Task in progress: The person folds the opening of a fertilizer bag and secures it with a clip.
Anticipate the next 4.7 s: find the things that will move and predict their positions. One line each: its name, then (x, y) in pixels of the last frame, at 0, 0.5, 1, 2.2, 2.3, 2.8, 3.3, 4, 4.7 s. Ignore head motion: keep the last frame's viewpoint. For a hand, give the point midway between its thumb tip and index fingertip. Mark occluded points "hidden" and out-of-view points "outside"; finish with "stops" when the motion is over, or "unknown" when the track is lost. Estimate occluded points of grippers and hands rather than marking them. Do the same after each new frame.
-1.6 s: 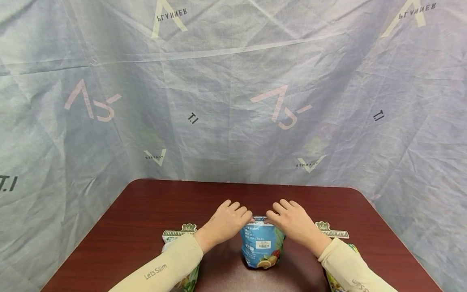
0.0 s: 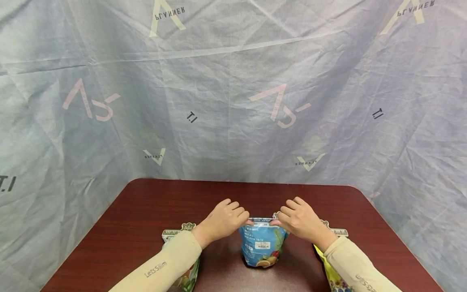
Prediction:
right hand: (280, 223) (280, 223) (279, 224) (285, 197) (284, 197) (279, 201) (276, 208) (274, 218) (274, 219)

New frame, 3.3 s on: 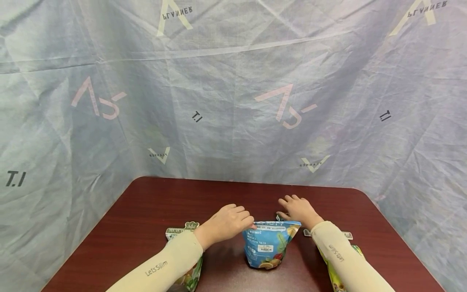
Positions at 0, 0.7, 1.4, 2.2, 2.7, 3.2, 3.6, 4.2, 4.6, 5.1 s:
white piano-key clip: (282, 218) (282, 218) (281, 218) (282, 220) (283, 219) (284, 219) (285, 219) (289, 208) (289, 203) (288, 204)
right hand: (280, 209) (277, 219) (277, 220) (276, 221) (278, 217) (279, 219) (283, 220) (290, 209) (291, 204) (290, 204)

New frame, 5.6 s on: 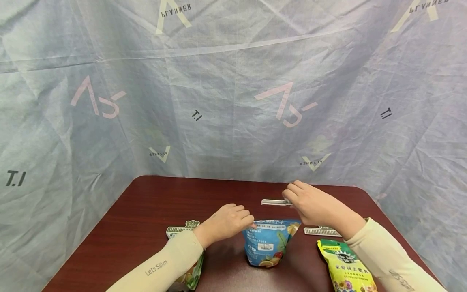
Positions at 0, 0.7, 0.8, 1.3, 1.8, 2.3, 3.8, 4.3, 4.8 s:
white piano-key clip: (286, 203) (290, 211) (291, 211) (295, 217) (291, 222) (286, 222) (268, 221) stops
right hand: (289, 201) (293, 206) (294, 207) (294, 211) (291, 214) (286, 216) (270, 217) stops

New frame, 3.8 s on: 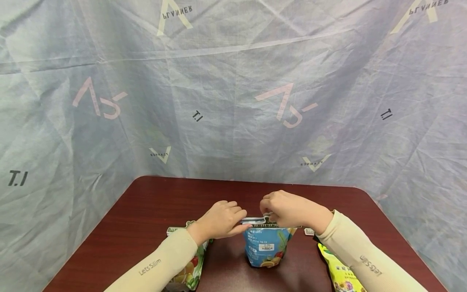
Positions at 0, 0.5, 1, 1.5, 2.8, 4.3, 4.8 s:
blue fertilizer bag: (266, 244) (267, 244) (266, 244) (266, 244) (266, 245) (259, 255) (256, 267)
white piano-key clip: (269, 221) (269, 221) (270, 220) (272, 218) (272, 221) (264, 229) (262, 238)
left hand: (246, 224) (247, 224) (247, 223) (248, 224) (247, 224) (237, 233) (233, 243)
right hand: (270, 217) (270, 217) (269, 218) (268, 218) (288, 225) (281, 235) (280, 245)

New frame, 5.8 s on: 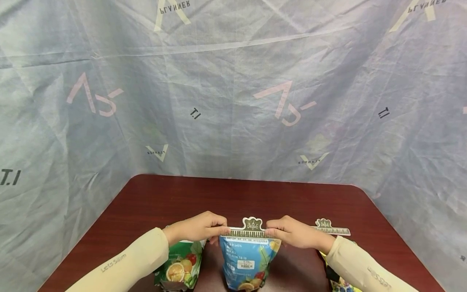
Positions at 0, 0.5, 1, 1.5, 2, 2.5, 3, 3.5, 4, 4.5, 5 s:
blue fertilizer bag: (247, 263) (246, 256) (245, 250) (246, 247) (245, 247) (243, 253) (244, 257) (242, 260) stops
white piano-key clip: (252, 230) (252, 220) (251, 215) (250, 214) (250, 214) (249, 221) (249, 226) (247, 230) stops
left hand: (225, 236) (224, 225) (228, 219) (229, 217) (229, 217) (229, 223) (225, 228) (222, 232) stops
right hand: (273, 236) (269, 225) (260, 220) (257, 215) (256, 218) (257, 227) (257, 232) (255, 234) (255, 236) stops

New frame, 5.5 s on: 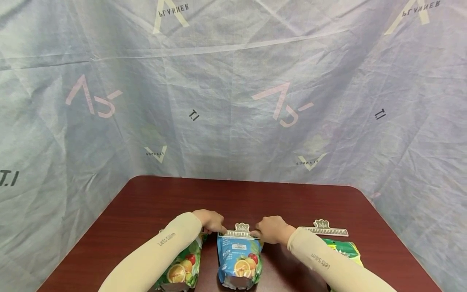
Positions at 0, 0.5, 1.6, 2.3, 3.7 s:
left hand: (223, 232) (226, 227) (273, 225) (297, 229) (319, 239)
right hand: (257, 237) (267, 226) (308, 225) (328, 233) (343, 238)

